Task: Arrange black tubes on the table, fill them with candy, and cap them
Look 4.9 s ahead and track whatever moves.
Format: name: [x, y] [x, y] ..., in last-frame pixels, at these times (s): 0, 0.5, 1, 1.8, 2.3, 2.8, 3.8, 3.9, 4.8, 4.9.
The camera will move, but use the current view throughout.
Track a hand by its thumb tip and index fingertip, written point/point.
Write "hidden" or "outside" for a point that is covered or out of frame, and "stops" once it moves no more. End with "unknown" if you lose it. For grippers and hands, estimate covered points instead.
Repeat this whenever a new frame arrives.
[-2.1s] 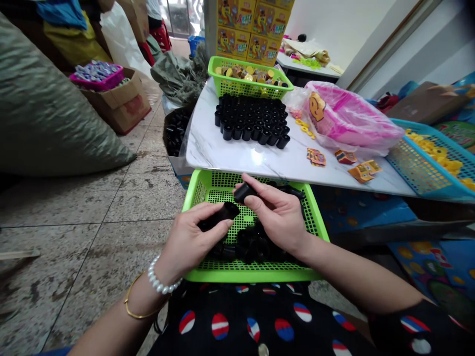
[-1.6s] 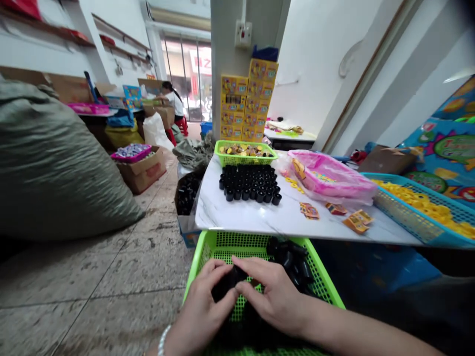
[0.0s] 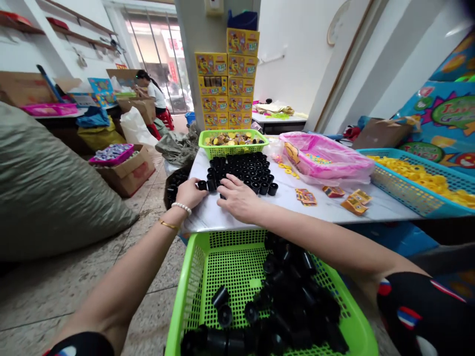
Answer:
pair of black tubes: hidden hidden hidden hidden [229, 298] [231, 281] [214, 274] [213, 275] [216, 284] [216, 285]
left hand: [206, 187]/[201, 184] [207, 184]/[200, 179] [214, 199]/[213, 188] [213, 195]/[206, 196] [228, 297]/[221, 294] [233, 290]/[235, 281] [225, 272]/[224, 259] [225, 279]/[224, 258] [232, 294]/[231, 275] [233, 295]/[232, 276]
right hand: [221, 203]/[223, 206] [220, 195]/[221, 201] [221, 178]/[220, 180] [213, 190]/[214, 184] [258, 312]/[258, 304] [254, 294]/[251, 285] [227, 278]/[234, 263] [240, 271]/[241, 260] [243, 275]/[233, 253] [241, 275]/[234, 257]

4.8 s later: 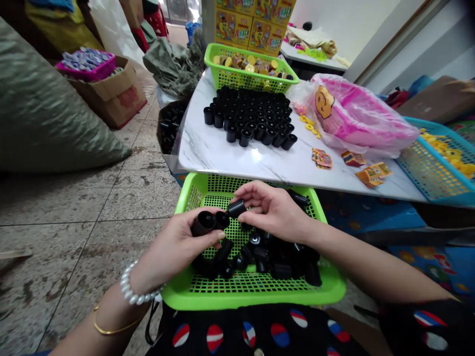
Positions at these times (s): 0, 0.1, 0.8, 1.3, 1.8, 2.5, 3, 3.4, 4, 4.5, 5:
pair of black tubes: [209, 222] [210, 222] [205, 213] [212, 223] [206, 225] [197, 214] [200, 215] [216, 235] [219, 248] [221, 252] [224, 234]
black tube: hidden hidden hidden hidden hidden [248, 188] [239, 225] [235, 213] [239, 207] stops
left hand: [227, 233]/[227, 216] [227, 234]/[227, 218] [224, 220]/[223, 207] [228, 234]/[229, 225] [226, 233]/[229, 222] [222, 219]/[220, 208] [224, 217]/[219, 208] [235, 252]/[239, 238] [233, 261]/[241, 245] [231, 267]/[241, 248] [243, 248]/[245, 227]
right hand: [241, 218]/[232, 196] [240, 218]/[232, 200] [232, 232]/[220, 224] [239, 212]/[224, 197] [212, 254]/[195, 215] [251, 196]/[241, 188] [238, 239]/[237, 229] [245, 214]/[232, 210] [245, 214]/[229, 195] [244, 213]/[227, 196] [249, 206]/[232, 190]

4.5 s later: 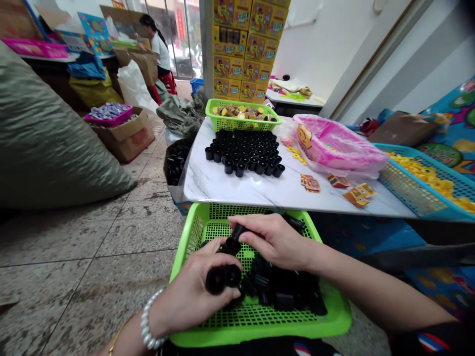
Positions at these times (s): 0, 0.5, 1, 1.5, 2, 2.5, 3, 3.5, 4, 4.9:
pair of black tubes: [223, 278] [225, 258] [211, 162] hidden hidden hidden hidden hidden hidden hidden
pair of black tubes: hidden hidden hidden hidden hidden hidden hidden [226, 236] [210, 234] [212, 244]
left hand: [233, 293]/[242, 273] [242, 271]/[244, 251] [220, 167]/[216, 160] [209, 162]/[207, 166] [210, 179]/[200, 169] [216, 175]/[208, 165] [214, 253]/[215, 251] [233, 242]/[234, 234] [217, 239]/[216, 229] [217, 247]/[216, 233]
right hand: [242, 237]/[227, 223] [246, 231]/[230, 218] [252, 170]/[248, 166] [272, 186]/[267, 183] [290, 218]/[286, 215] [258, 234]/[255, 227] [255, 243]/[250, 240] [258, 251]/[252, 236] [227, 237]/[233, 238] [241, 243]/[227, 233]

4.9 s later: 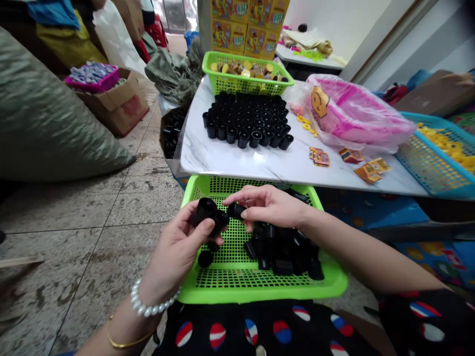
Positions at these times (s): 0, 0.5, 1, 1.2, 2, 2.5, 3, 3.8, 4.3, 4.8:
pair of black tubes: [210, 216] [214, 217] [213, 217] [213, 218] [208, 214] [218, 227] [217, 230] [208, 140] hidden hidden
black tube: hidden hidden hidden hidden hidden [234, 193] [229, 221] [267, 147] hidden hidden
left hand: [216, 219]/[214, 205] [221, 226]/[219, 208] [219, 226]/[215, 210] [219, 225]/[215, 209] [214, 220]/[212, 207] [227, 230]/[228, 218] [229, 232]/[230, 215] [219, 148]/[216, 137] [230, 175]/[220, 174] [225, 216]/[232, 210]
right hand: [242, 216]/[226, 205] [238, 218]/[225, 196] [239, 218]/[228, 200] [240, 217]/[228, 203] [221, 211]/[214, 214] [235, 196]/[225, 189] [228, 225]/[212, 208] [265, 139]/[272, 142] [254, 166]/[262, 170] [233, 231]/[235, 227]

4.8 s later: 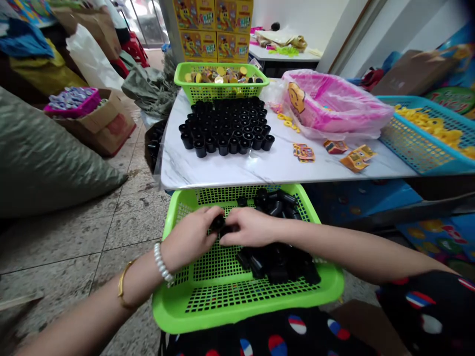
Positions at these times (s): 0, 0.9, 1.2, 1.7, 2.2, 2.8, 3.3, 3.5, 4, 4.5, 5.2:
pair of black tubes: [217, 224] [204, 252] [202, 249] [172, 244] [186, 240] [194, 245] [199, 247] [200, 249] [202, 250] [202, 252] [188, 242]
black tube: hidden hidden hidden hidden hidden [229, 225] [223, 231] [219, 236] [217, 229] [213, 237] hidden
left hand: [213, 231]/[221, 223] [224, 257]/[223, 243] [221, 251]/[219, 231] [198, 241]/[188, 228] [208, 241]/[197, 228] [211, 248]/[204, 232] [213, 250]/[210, 234] [213, 252]/[211, 236] [216, 253]/[218, 234] [215, 255]/[220, 237] [208, 245]/[206, 227]
right hand: [222, 247]/[225, 241] [277, 205]/[278, 207] [257, 234]/[248, 218] [258, 228]/[251, 230] [232, 237]/[234, 232] [231, 235]/[219, 227] [228, 236]/[212, 228] [223, 239]/[205, 230] [223, 231]/[206, 221] [220, 238]/[201, 228] [231, 253]/[223, 252]

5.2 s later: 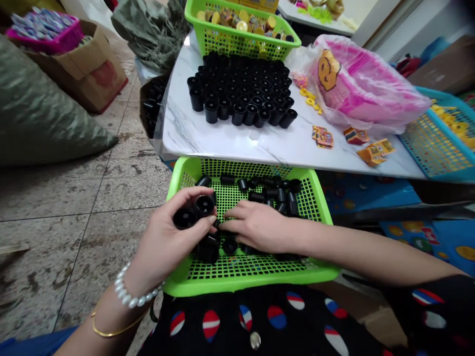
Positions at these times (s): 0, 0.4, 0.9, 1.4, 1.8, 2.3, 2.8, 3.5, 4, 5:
pair of black tubes: [194, 212] [188, 210] [184, 210] [196, 212] [203, 222] [171, 208] [188, 211] [192, 209] [180, 212] [199, 222]
black tube: hidden [237, 218] [232, 210] [224, 199] [208, 217] hidden hidden hidden hidden hidden
left hand: [217, 218]/[214, 198] [216, 218]/[206, 193] [207, 213]/[200, 195] [216, 221]/[211, 198] [216, 228]/[216, 205] [200, 208]/[195, 193] [212, 213]/[205, 198] [214, 213]/[205, 196] [205, 209]/[202, 197] [219, 225]/[218, 208]
right hand: [234, 229]/[225, 226] [243, 225]/[239, 220] [218, 230]/[213, 225] [225, 213]/[213, 199] [209, 228]/[186, 207] [224, 201]/[217, 196] [227, 236]/[227, 219] [221, 208]/[218, 211] [217, 225]/[220, 217] [227, 239]/[224, 229]

